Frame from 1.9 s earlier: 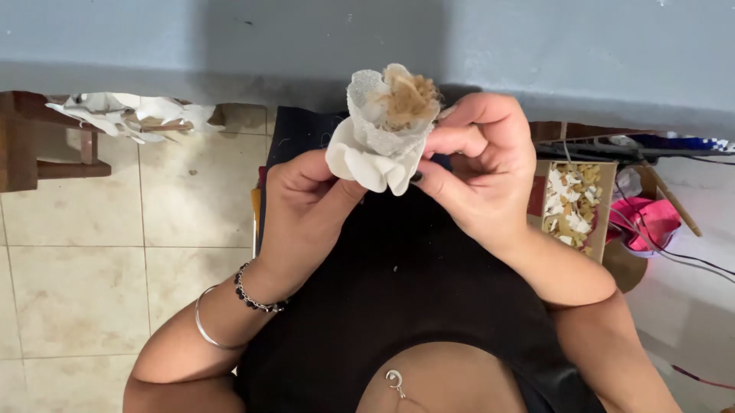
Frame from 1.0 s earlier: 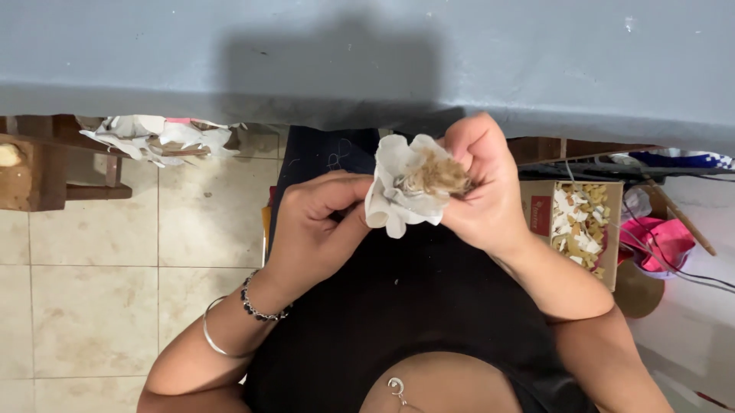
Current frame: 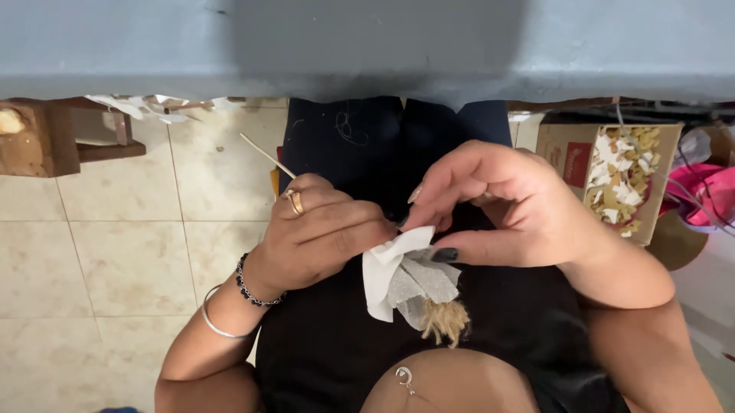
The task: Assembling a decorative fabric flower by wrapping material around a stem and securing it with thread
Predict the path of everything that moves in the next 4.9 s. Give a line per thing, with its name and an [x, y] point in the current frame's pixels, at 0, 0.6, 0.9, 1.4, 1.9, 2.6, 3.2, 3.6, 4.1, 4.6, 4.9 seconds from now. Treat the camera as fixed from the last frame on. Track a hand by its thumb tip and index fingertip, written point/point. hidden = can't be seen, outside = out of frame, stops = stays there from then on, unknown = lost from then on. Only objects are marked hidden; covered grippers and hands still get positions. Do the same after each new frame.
white fabric flower on a wooden stick: [408, 279] [414, 268] [413, 274] [422, 280] [421, 272] [429, 276] [441, 274] [440, 281] [451, 274] [429, 277] [441, 271]
left hand: [372, 234]/[390, 230] [372, 218]/[399, 220] [363, 229]/[397, 228] [390, 225]/[407, 230] [392, 226]/[409, 230] [403, 229]/[392, 241] [412, 240]/[393, 246] [406, 250]/[401, 261] [405, 245]/[418, 251] [392, 235]/[414, 233] [398, 223]/[382, 237]
right hand: [435, 255]/[420, 198] [408, 238]/[399, 221] [408, 239]/[402, 223] [419, 233]/[411, 232] [420, 233]/[405, 230] [424, 229]/[399, 248] [444, 218]/[411, 240] [441, 234]/[411, 255] [470, 215]/[421, 252] [386, 249]/[383, 243] [410, 211]/[372, 239]

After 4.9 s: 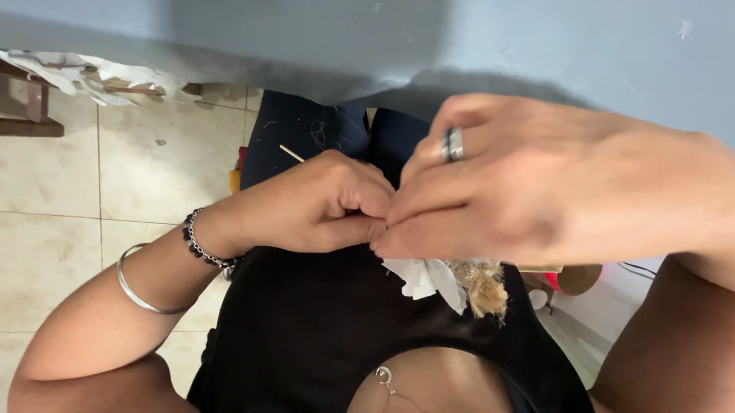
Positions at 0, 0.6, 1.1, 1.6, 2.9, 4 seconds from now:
white fabric flower on a wooden stick: [442, 278] [440, 286] [444, 279] [432, 269] [393, 275] [373, 209]
left hand: [395, 232]/[377, 245] [390, 243]/[409, 245] [397, 239]/[376, 246] [394, 230]/[362, 234] [370, 231]/[372, 227] [361, 209]/[352, 197]
right hand: [430, 218]/[387, 242] [429, 254]/[416, 249] [418, 249]/[400, 249] [402, 223]/[388, 223] [441, 235]/[418, 207] [447, 220]/[458, 214]

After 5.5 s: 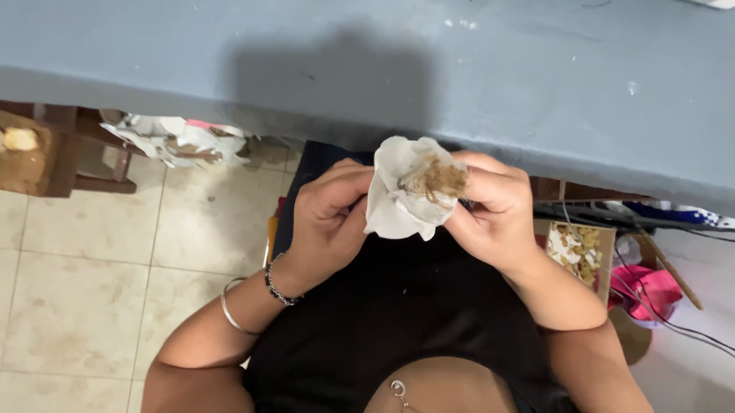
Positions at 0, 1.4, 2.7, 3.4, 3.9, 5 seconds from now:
white fabric flower on a wooden stick: [413, 188] [415, 174] [410, 150] stops
right hand: [423, 193]/[432, 195] [425, 217]/[445, 196] [410, 176]/[408, 175] [400, 181]/[399, 172] [416, 179]/[410, 173] [403, 165]/[414, 173]

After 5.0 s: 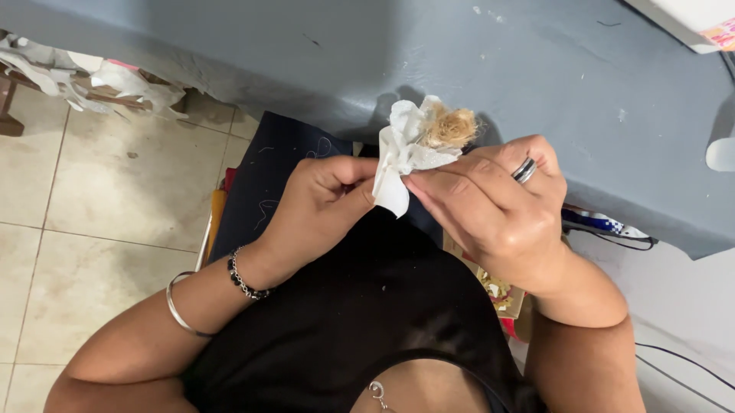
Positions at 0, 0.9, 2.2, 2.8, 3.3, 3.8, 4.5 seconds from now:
white fabric flower on a wooden stick: [413, 149] [418, 152] [416, 150] [237, 189] [260, 198] outside outside
left hand: [387, 184]/[401, 173] [387, 190]/[400, 174] [382, 186]/[394, 165] [237, 203]/[232, 187] [213, 182]/[223, 186] outside outside
right hand: [413, 165]/[425, 176] [438, 199]/[439, 175] [423, 201]/[426, 182] [400, 243]/[404, 232] [424, 201]/[421, 201] outside outside/[397, 395]

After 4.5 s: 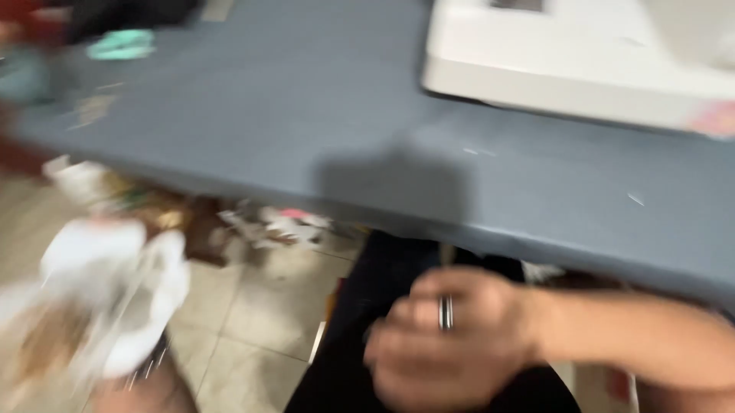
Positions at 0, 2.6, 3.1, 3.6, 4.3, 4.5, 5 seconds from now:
white fabric flower on a wooden stick: [98, 304] hidden [322, 249] [538, 208] [620, 223] [622, 234] [587, 211]
white sewing thread: hidden hidden [534, 132] [544, 293] [582, 298] [576, 298] [559, 196]
right hand: [387, 376]/[384, 362] [532, 50]/[522, 49] [547, 160]/[538, 159] [571, 343]/[550, 333] [628, 395]/[616, 398] [586, 388]/[581, 389] [614, 257]/[576, 251]

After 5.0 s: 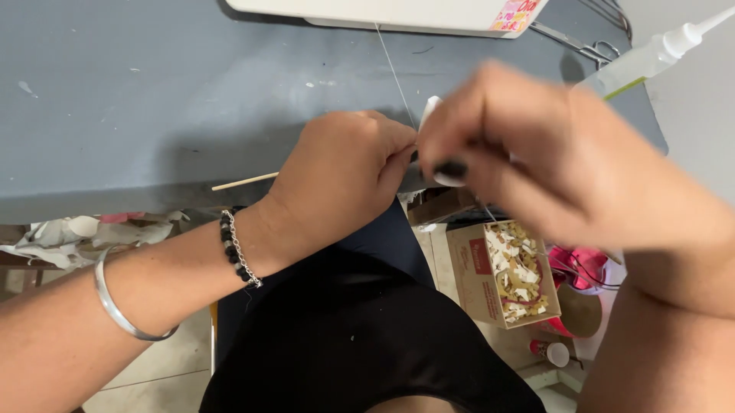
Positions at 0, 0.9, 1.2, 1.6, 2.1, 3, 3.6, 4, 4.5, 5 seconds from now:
white fabric flower on a wooden stick: [432, 115] [436, 164] [436, 160] [413, 67] [412, 21] [403, 132] [396, 3] outside [385, 101] [386, 90]
white sewing thread: [404, 101] [413, 103] [417, 92] [351, 40] [412, 132] hidden hidden [395, 78] [331, 31] [317, 33]
left hand: [394, 155]/[394, 177] [379, 155]/[382, 162] [365, 137]/[389, 140] [348, 84]/[322, 133] [355, 61]/[313, 102] [348, 114]/[355, 114] [325, 31]/[329, 68] [360, 31]/[376, 51] [316, 88]/[347, 86] [297, 85]/[328, 86]
right hand: [469, 154]/[435, 159] [424, 46]/[420, 50] [435, 19]/[431, 13] [416, 96]/[420, 58] [440, 194]/[430, 200] [351, 44]/[339, 60] [394, 43]/[374, 18] [418, 125]/[414, 126] [401, 33]/[366, 38] [365, 16]/[359, 25]

